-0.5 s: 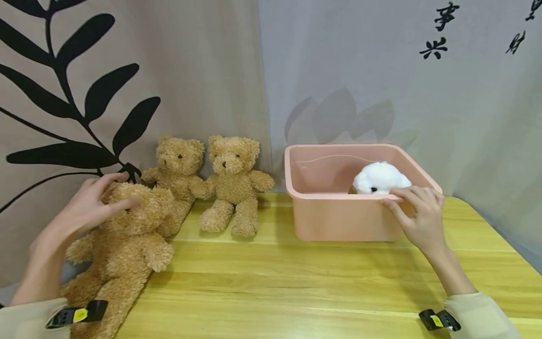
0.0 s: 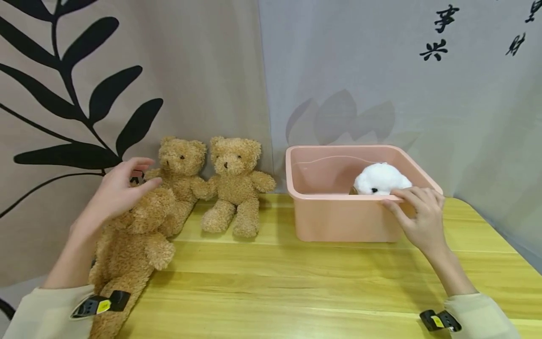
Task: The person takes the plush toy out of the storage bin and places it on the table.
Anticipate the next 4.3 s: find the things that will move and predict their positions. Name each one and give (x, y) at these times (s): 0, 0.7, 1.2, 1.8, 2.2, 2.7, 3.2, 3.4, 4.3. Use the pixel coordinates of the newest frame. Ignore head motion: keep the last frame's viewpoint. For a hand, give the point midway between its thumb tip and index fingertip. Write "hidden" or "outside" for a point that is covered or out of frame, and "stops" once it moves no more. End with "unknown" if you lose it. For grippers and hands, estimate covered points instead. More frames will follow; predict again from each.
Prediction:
left hand: (153, 171) (203, 157) (254, 154) (319, 165) (347, 168) (379, 167) (374, 176) (372, 177) (369, 162)

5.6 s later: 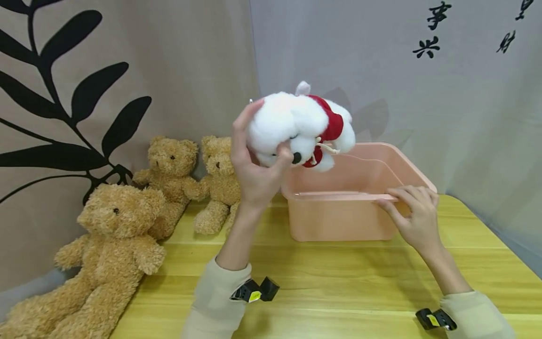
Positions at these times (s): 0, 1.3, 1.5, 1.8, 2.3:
white plush dog in red shirt: (298, 129) (229, 192) (219, 202) (206, 214) (197, 240)
left hand: (270, 124) (203, 174) (196, 182) (186, 194) (182, 216)

